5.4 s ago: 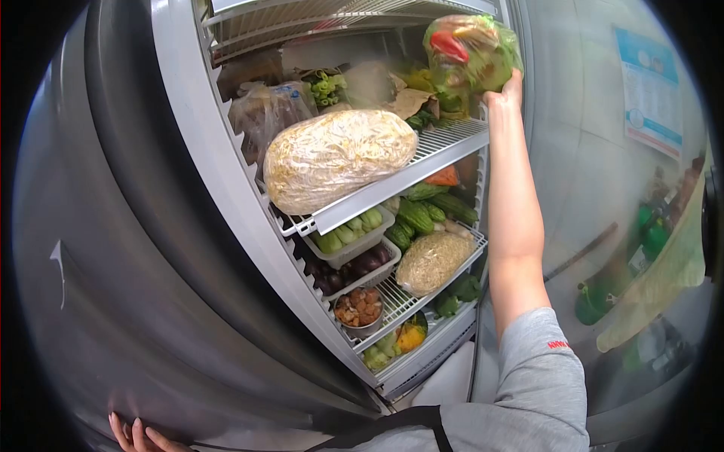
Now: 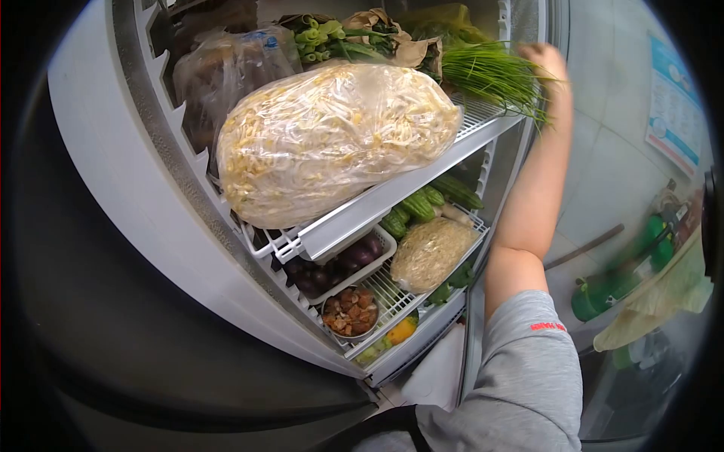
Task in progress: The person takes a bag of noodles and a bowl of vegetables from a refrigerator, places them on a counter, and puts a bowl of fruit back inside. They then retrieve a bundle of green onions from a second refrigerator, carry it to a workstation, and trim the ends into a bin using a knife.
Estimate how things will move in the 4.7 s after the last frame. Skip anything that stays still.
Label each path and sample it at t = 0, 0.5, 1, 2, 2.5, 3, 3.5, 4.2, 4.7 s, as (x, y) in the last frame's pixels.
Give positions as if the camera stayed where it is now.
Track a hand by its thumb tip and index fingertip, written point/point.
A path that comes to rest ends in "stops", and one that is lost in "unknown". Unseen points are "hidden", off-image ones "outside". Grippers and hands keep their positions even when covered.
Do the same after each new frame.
bundle of green onions wrapped in brown paper: hidden hidden (560, 103) outside outside outside outside hidden hidden
glass refrigerator door: (622, 226) (622, 226) (622, 226) (597, 301) (415, 307) (413, 312) (413, 312) hidden hidden

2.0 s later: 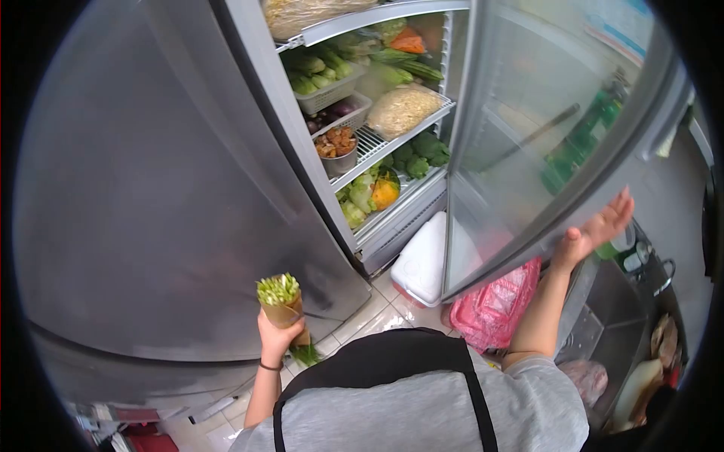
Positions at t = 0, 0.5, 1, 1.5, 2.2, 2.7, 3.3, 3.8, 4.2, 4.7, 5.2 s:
bundle of green onions wrapped in brown paper: (288, 316) (292, 344) (302, 357) (277, 426) (175, 444) (140, 438) (116, 443) outside hidden outside hidden
glass refrigerator door: (549, 141) (377, 106) (387, 150) (387, 150) hidden hidden hidden hidden hidden hidden hidden
left hand: (302, 317)/(287, 297) (302, 343)/(280, 335) (311, 352)/(294, 361) (272, 417)/(264, 428) (171, 436)/(169, 444) (138, 431)/(137, 438) (116, 439)/(113, 443) outside unknown
right hand: (574, 234)/(634, 206) (346, 135)/(373, 93) (383, 81)/(390, 74) (231, 294)/(226, 296) (170, 410)/(167, 409) (125, 395)/(124, 394) unknown

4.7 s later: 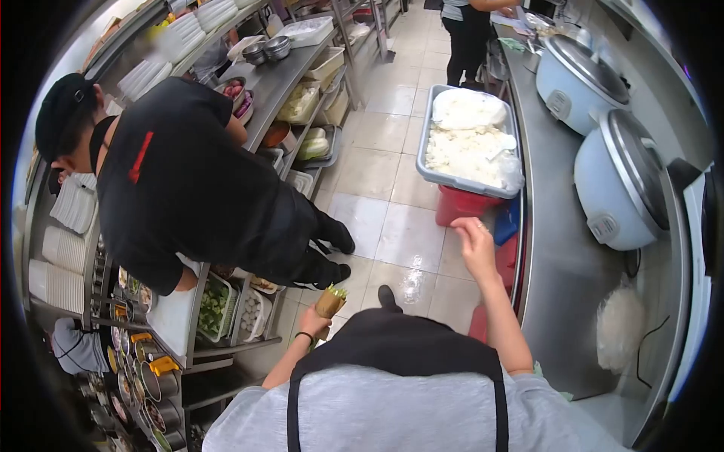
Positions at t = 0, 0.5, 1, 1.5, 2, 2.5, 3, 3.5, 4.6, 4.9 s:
bundle of green onions wrapped in brown paper: (328, 306) (345, 200) (336, 150) (325, 124) (351, 73) (342, 66) (356, 41) (360, 7) (357, 15) (357, 16)
left hand: (330, 320)/(319, 306) (353, 197)/(344, 187) (344, 146)/(334, 139) (330, 125)/(321, 122) (358, 71)/(354, 68) (347, 65)/(340, 63) (360, 41)/(353, 40) (362, 9)/(358, 5) (352, 17)/(349, 12) (354, 18)/(352, 16)
right hand: (462, 223)/(459, 222) (452, 165)/(465, 146) (469, 123)/(473, 116) (439, 73)/(444, 70) (420, 53)/(424, 51) (455, 31)/(458, 30) (384, 17)/(383, 16) (397, 38)/(399, 40) (362, 36)/(361, 38) (365, 38)/(366, 39)

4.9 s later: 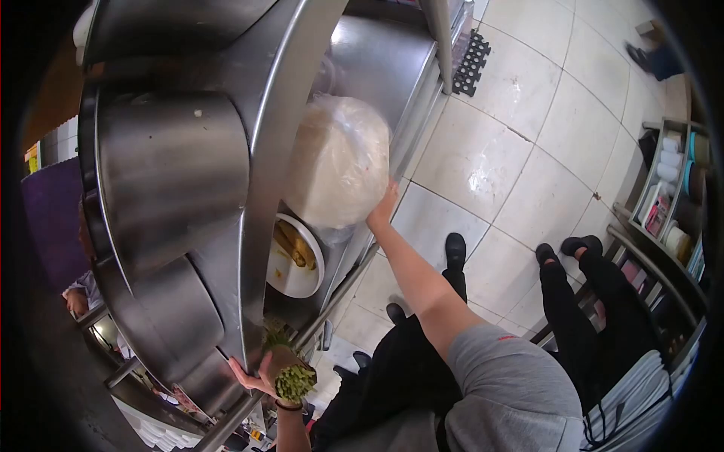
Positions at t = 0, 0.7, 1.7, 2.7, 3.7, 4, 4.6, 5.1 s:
bundle of green onions wrapped in brown paper: (288, 371) (291, 373) (379, 386) (362, 379) (358, 376) (356, 377) (348, 379) (348, 379)
white plastic cutting board: hidden (419, 201) (375, 331) (361, 340) (357, 335) (353, 340) (337, 339) (337, 342)
left hand: (278, 352)/(267, 352) (297, 360)/(269, 359) (376, 397)/(370, 377) (371, 385)/(354, 372) (368, 382)/(352, 367) (366, 383)/(349, 368) (359, 385)/(344, 369) (356, 386)/(342, 371)
right hand: (368, 181)/(375, 170) (466, 234)/(465, 224) (395, 269)/(414, 236) (392, 82)/(394, 49) (348, 42)/(353, 31) (329, 118)/(331, 101) (326, 126)/(331, 112) (285, 118)/(282, 92)

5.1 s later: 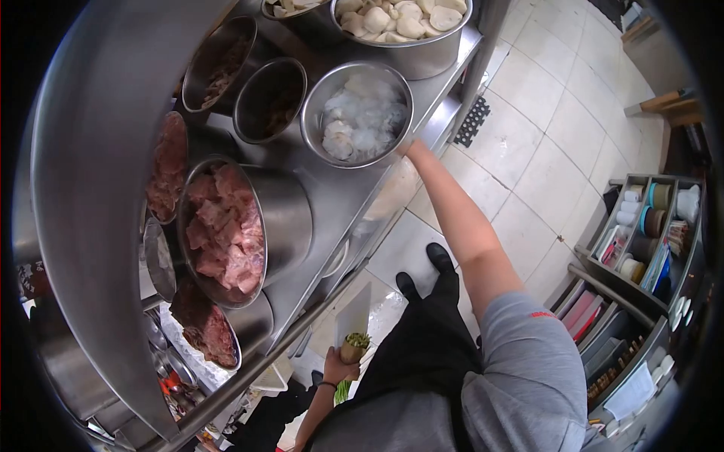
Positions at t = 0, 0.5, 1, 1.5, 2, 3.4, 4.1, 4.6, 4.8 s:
bundle of green onions wrapped in brown paper: (351, 357) (348, 353) (351, 354) (365, 356) (373, 366) (423, 429) outside outside outside
white plastic cutting board: (345, 321) (341, 318) (347, 318) (359, 322) (357, 354) (413, 422) outside outside outside
pink round plastic lid: hidden hidden hidden (421, 217) (398, 295) (358, 422) outside outside outside
clear round plastic container: hidden hidden hidden (427, 211) (379, 300) (346, 439) outside outside outside
left hand: (359, 363)/(345, 350) (357, 358)/(343, 345) (362, 360)/(346, 347) (373, 367)/(355, 355) (372, 391)/(362, 387) outside outside outside outside
right hand: (373, 127)/(370, 109) (352, 113)/(341, 98) (376, 137)/(380, 125) (447, 211)/(450, 200) (397, 293)/(392, 277) (335, 432)/(332, 425) outside outside outside

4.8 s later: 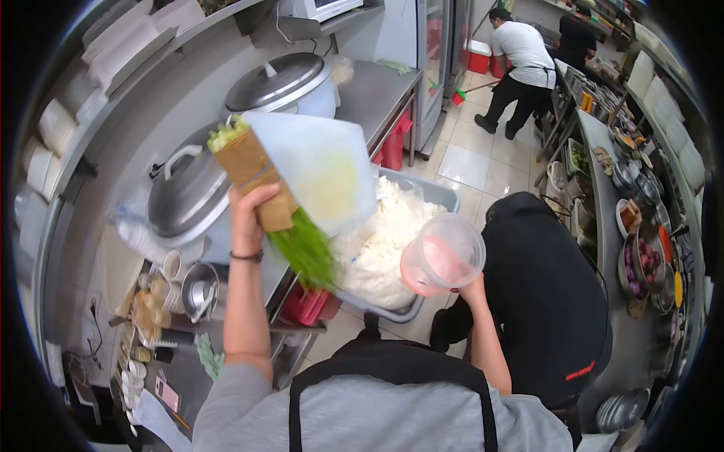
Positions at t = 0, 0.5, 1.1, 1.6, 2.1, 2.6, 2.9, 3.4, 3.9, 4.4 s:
bundle of green onions wrapped in brown paper: (269, 201) (376, 129) (386, 121) (382, 73) (382, 73) (382, 73) (382, 73) (382, 73) hidden hidden
white plastic cutting board: (316, 172) (373, 113) (380, 91) (380, 91) (380, 91) (380, 91) (380, 91) (380, 91) hidden hidden
pink round plastic lid: (432, 267) (436, 244) (429, 234) (405, 172) (354, 132) (355, 116) (353, 118) (353, 118) hidden hidden
clear round plastic container: (448, 253) (454, 231) (441, 217) (409, 152) (352, 115) (353, 100) (351, 101) (351, 101) hidden hidden
left hand: (273, 181)/(270, 165) (359, 103)/(361, 105) (370, 86)/(376, 88) (385, 124)/(392, 121) (351, 127)/(349, 112) (376, 123)/(368, 107) (419, 168)/(418, 154) (413, 253)/(419, 238) (467, 373)/(477, 364) (481, 403)/(485, 397)
right hand: (453, 269)/(452, 266) (451, 245)/(456, 245) (445, 233)/(449, 234) (419, 167)/(424, 167) (365, 139)/(370, 138) (414, 270)/(414, 274) (430, 288)/(424, 298) (458, 318)/(457, 313) outside outside

